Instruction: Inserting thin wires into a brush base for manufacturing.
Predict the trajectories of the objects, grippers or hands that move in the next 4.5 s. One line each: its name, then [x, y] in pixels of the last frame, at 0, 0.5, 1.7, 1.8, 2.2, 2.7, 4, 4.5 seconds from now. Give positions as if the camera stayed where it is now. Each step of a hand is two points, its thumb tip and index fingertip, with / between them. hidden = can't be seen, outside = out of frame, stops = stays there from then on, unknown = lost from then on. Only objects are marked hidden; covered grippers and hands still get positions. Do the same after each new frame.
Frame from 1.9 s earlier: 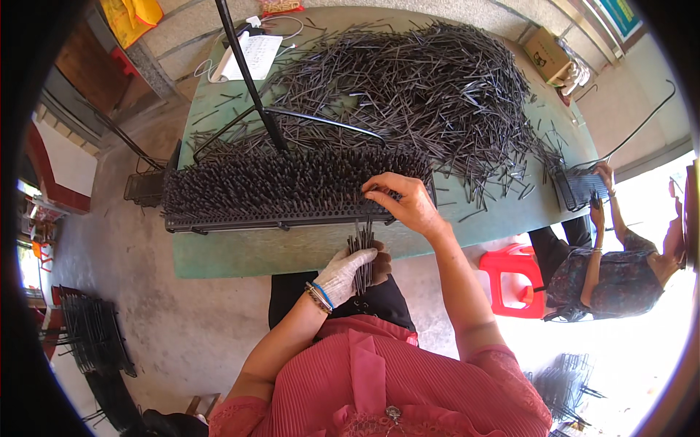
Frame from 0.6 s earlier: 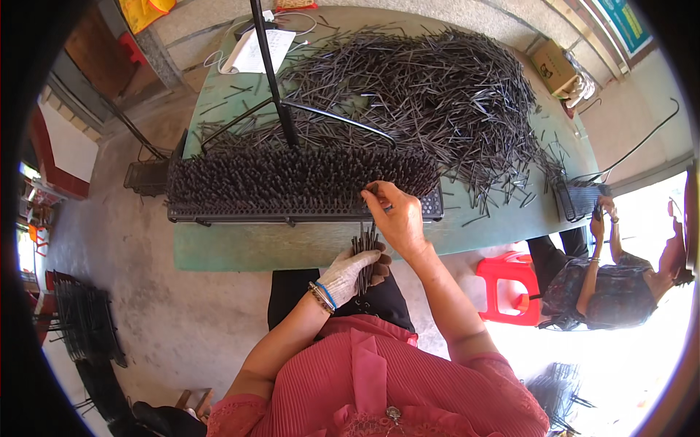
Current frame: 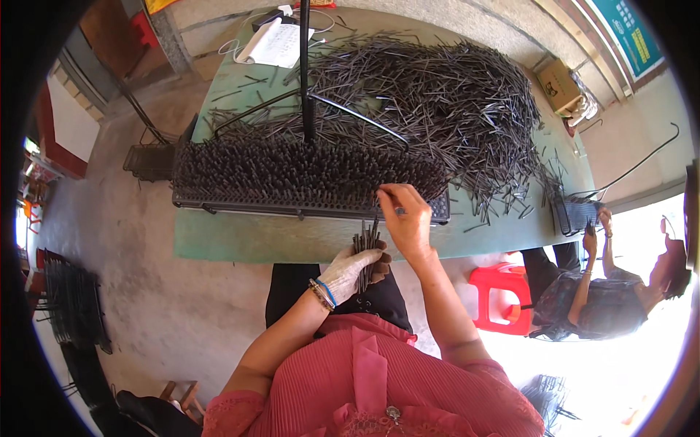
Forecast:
bundle of thin black wires: [364, 258] [365, 255] [367, 257] [366, 257] [367, 259] hidden [347, 253] [355, 252]
thin black wire: hidden hidden hidden hidden hidden hidden [373, 233] [409, 217]
right hand: [383, 195]/[385, 188] [391, 220]/[388, 221] [407, 184]/[405, 181] [407, 185]/[405, 182] [399, 193]/[398, 190] [397, 198]/[399, 190] [379, 218]/[378, 217] [422, 198]/[420, 197]

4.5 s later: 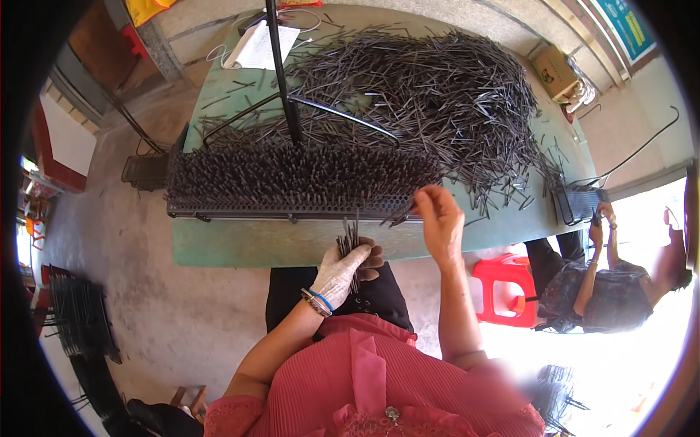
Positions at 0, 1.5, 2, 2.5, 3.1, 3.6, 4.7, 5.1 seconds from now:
bundle of thin black wires: [350, 253] [355, 259] [363, 259] [359, 262] [352, 260] [352, 259] [365, 256] [365, 258]
thin black wire: hidden hidden hidden hidden hidden hidden [388, 238] [422, 193]
left hand: [365, 247]/[369, 245] [370, 256]/[374, 255] [377, 257]/[381, 256] [375, 259]/[380, 258] [367, 253]/[371, 249] [361, 251]/[367, 249] [380, 252]/[386, 252] [380, 252]/[383, 248]
right hand: [415, 196]/[413, 195] [407, 179]/[409, 174] [401, 182]/[403, 177] [393, 192]/[398, 185] [387, 200]/[384, 193] [373, 187]/[370, 177] [391, 231]/[389, 235] [431, 184]/[431, 181]

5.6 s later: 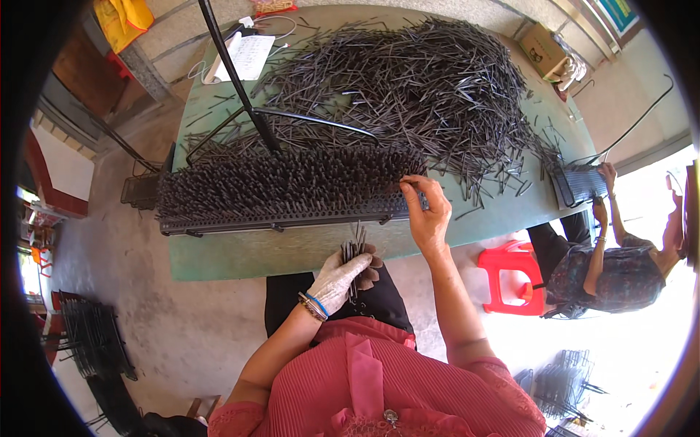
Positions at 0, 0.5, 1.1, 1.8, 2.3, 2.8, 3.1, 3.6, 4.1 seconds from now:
bundle of thin black wires: [352, 261] [351, 262] hidden hidden [354, 264] [354, 259] [353, 257] [348, 251] [346, 246]
right hand: [405, 187]/[409, 180] [401, 199]/[403, 191] [408, 185]/[412, 182] [397, 190]/[401, 185] [387, 197]/[388, 190] [390, 191]/[394, 185] [382, 194]/[387, 188] [387, 190]/[395, 165] [376, 189]/[380, 172]

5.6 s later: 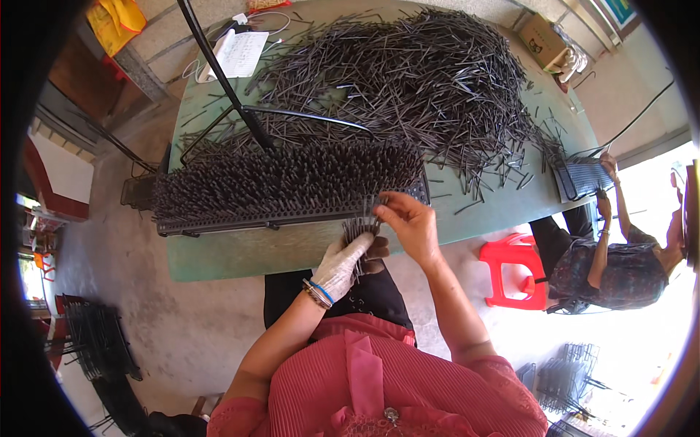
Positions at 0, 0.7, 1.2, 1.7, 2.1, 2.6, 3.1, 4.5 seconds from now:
bundle of thin black wires: [359, 240] [362, 243] [360, 245] [359, 245] [360, 244] [361, 247] [363, 250] [359, 255]
thin black wire: hidden hidden hidden hidden [376, 217] [397, 202] hidden hidden
left hand: [368, 235]/[375, 234] [374, 241]/[379, 237] [372, 244]/[377, 239] [371, 245]/[376, 240] [372, 246]/[378, 239] [375, 247]/[380, 239] [377, 251]/[381, 244] [372, 254]/[380, 248]
right hand: [381, 209]/[382, 196] [398, 173]/[401, 156] [388, 181]/[388, 169] [385, 185]/[384, 173] [388, 200]/[389, 189] [410, 191]/[407, 185] [415, 173]/[418, 164] [407, 181]/[407, 174]

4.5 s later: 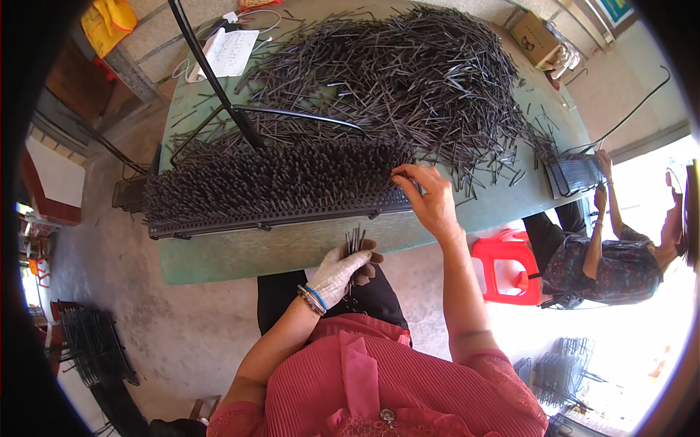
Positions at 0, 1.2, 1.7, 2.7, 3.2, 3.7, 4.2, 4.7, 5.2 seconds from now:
bundle of thin black wires: [352, 255] [361, 249] [360, 233] [361, 240] [363, 243] [357, 237] [365, 242] stops
thin black wire: hidden hidden hidden hidden hidden [377, 228] [390, 232] [413, 181] hidden
left hand: [366, 253]/[373, 247] [371, 251]/[380, 248] [372, 233]/[379, 231] [372, 245]/[379, 237] [374, 250]/[381, 241] [366, 241]/[378, 236] [377, 247]/[386, 243] [379, 250]/[386, 246] unknown
right hand: [400, 180]/[400, 172] [407, 174]/[407, 164] [410, 170]/[412, 159] [398, 176]/[402, 168] [400, 178]/[402, 170] [386, 215]/[389, 213] [402, 214]/[397, 215] [425, 171]/[427, 163] [408, 180]/[410, 171]

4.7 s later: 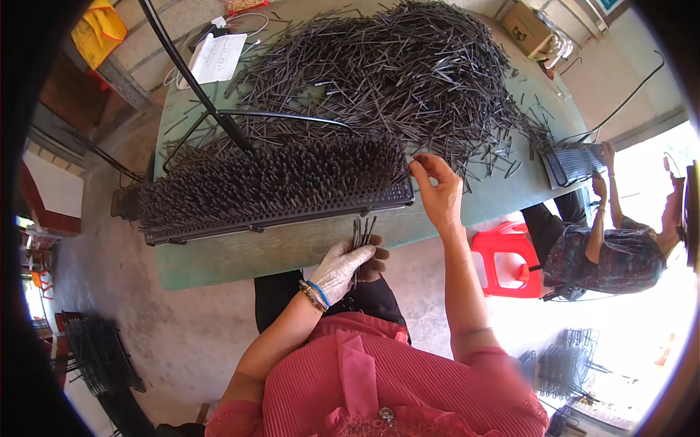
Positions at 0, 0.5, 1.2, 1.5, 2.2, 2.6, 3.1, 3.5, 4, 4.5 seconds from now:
thin black wire: hidden hidden hidden hidden hidden hidden [381, 234] [418, 168] hidden hidden
right hand: [414, 166]/[417, 158] [398, 176]/[399, 166] [394, 181]/[393, 169] [394, 182]/[393, 171] [403, 174]/[399, 161] [400, 180]/[401, 165] [385, 217]/[382, 222] [426, 162]/[428, 157] [405, 164]/[409, 158] [403, 171]/[404, 163]

